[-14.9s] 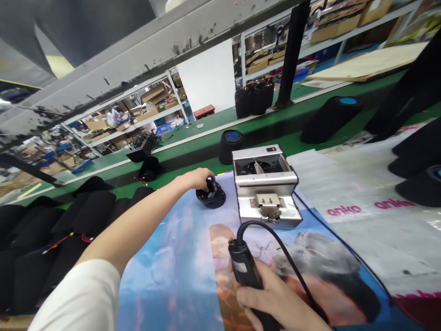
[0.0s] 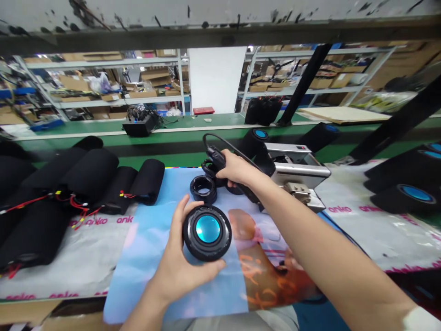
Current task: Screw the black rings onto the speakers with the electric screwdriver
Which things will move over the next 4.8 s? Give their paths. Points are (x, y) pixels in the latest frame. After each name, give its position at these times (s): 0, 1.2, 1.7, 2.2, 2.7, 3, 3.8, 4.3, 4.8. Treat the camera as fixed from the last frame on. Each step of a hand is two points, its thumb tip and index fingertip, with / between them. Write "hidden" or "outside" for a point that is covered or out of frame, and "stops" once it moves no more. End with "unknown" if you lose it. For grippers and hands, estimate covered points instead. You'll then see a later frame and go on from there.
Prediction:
black electric screwdriver: (227, 168) (206, 161) (243, 197) (249, 212) (281, 195) (247, 226) (253, 213) (242, 218) (248, 227)
black plastic ring: (211, 167) (206, 181) (209, 209) (213, 227) (238, 196) (210, 229) (215, 229) (211, 231) (210, 235)
left hand: (219, 255)/(187, 196) (225, 264)/(197, 202) (226, 263)/(182, 189) (231, 270)/(204, 203) (224, 252)/(185, 200) (235, 258)/(191, 205) (234, 261)/(194, 206) (239, 268)/(196, 205) (241, 268)/(203, 210)
right hand: (214, 173)/(218, 165) (195, 166)/(199, 159) (229, 212)/(226, 200) (232, 250)/(212, 195) (239, 217)/(242, 181) (218, 251)/(210, 208) (224, 243)/(229, 211) (224, 248)/(221, 223) (221, 251)/(223, 216)

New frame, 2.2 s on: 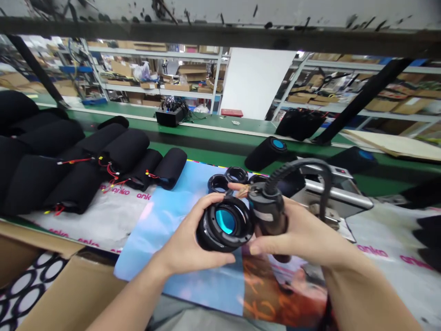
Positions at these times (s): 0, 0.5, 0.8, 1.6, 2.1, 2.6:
black electric screwdriver: (270, 217) (311, 208) (264, 231) (271, 220) (260, 221) (266, 230)
black plastic ring: (229, 222) (266, 196) (230, 220) (221, 224) (218, 225) (224, 226)
left hand: (238, 265)/(224, 198) (233, 249)/(205, 191) (244, 257)/(209, 197) (242, 259)/(212, 198) (247, 266)/(216, 198) (250, 266)/(223, 203)
right hand: (246, 246)/(233, 192) (260, 218)/(267, 186) (230, 245)/(228, 203) (236, 240)/(244, 213) (236, 244)/(237, 221) (233, 245)/(240, 215)

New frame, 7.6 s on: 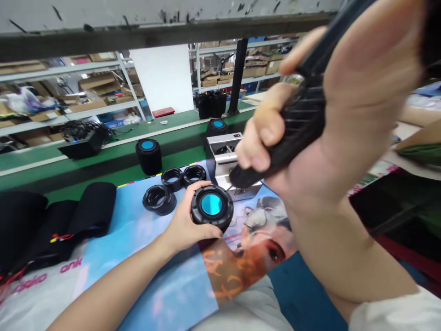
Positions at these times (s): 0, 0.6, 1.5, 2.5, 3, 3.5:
black electric screwdriver: (307, 101) (289, 103) (260, 122) (287, 112) (310, 114) (289, 113)

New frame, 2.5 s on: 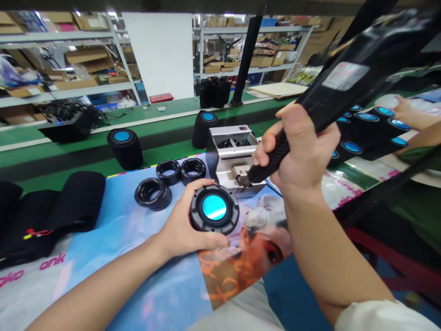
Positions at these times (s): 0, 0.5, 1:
black electric screwdriver: (324, 99) (357, 102) (325, 101)
right hand: (271, 111)/(276, 127) (289, 82)/(274, 102) (291, 97)/(288, 119)

